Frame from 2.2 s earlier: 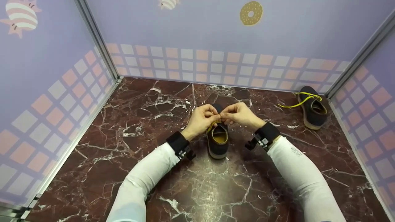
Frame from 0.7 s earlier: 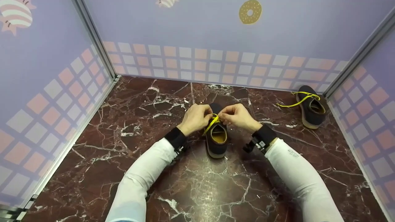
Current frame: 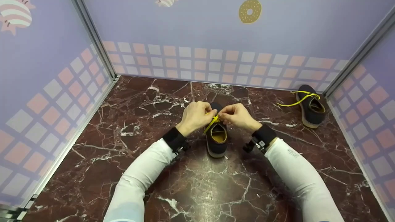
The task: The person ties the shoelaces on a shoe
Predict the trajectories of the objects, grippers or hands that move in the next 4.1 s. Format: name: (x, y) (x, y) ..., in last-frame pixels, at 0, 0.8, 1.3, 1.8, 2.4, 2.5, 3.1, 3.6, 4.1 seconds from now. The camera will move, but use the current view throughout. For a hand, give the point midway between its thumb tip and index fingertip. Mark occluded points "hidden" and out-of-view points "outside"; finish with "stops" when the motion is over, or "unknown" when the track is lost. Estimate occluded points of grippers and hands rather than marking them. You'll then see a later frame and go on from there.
left hand: (211, 110) (215, 115) (224, 118) (231, 121) (225, 123) (221, 116) (218, 113) stops

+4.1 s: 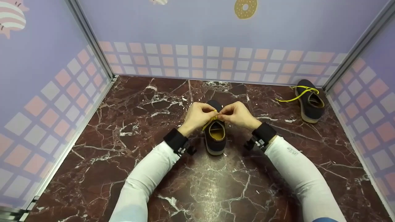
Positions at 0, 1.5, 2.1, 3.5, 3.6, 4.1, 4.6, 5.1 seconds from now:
left hand: (214, 110) (213, 109) (211, 110) (210, 115) stops

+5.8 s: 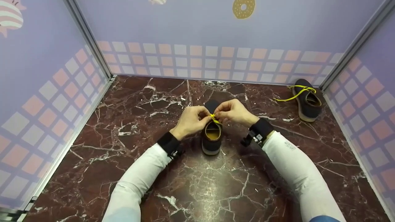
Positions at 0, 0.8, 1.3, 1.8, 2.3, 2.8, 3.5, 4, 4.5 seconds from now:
dark shoe with yellow laces: (212, 128) (212, 128) (213, 128) (212, 128) (212, 128) (213, 128) (210, 125) (205, 119) (201, 112)
left hand: (208, 115) (206, 114) (203, 117) (201, 119) (200, 109) (203, 112) (200, 111) (197, 106) (193, 98)
right hand: (214, 113) (221, 111) (224, 114) (225, 117) (220, 112) (220, 116) (215, 112) (210, 108) (206, 100)

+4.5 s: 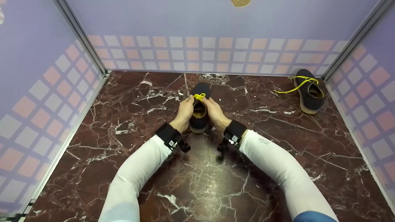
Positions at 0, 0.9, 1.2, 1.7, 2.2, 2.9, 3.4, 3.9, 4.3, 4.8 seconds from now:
dark shoe with yellow laces: (199, 108) (196, 101) stops
left hand: (191, 94) (187, 87) (186, 87) (186, 85) (193, 81) (212, 92) (218, 100) (220, 103) (223, 108) (226, 111)
right hand: (204, 95) (198, 87) (197, 86) (205, 87) (210, 87) (217, 86) (227, 88) (237, 89) (248, 89) (270, 86)

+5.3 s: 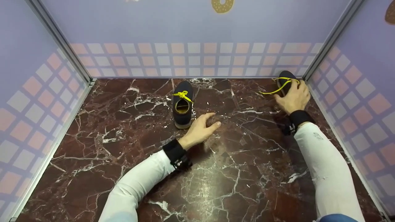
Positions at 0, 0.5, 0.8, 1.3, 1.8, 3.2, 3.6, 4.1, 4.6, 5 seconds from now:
dark shoe with yellow laces: (291, 90) (291, 90) (292, 90) (289, 91) (282, 92) (258, 97) (244, 100) (230, 105) (221, 112) (220, 115)
left hand: (215, 116) (217, 118) (218, 119) (220, 118) (222, 116) (221, 111) (221, 109) (221, 107) (218, 108) (216, 110)
right hand: (282, 85) (289, 88) (293, 90) (290, 92) (283, 94) (259, 99) (246, 103) (232, 111) (223, 118) (221, 121)

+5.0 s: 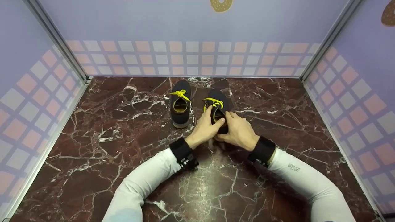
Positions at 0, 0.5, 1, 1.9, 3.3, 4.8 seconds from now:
left hand: (215, 109) (208, 111) (210, 109) (213, 99) (223, 90) (218, 92)
right hand: (219, 120) (225, 107) (220, 105) (225, 96) (224, 81) (223, 96)

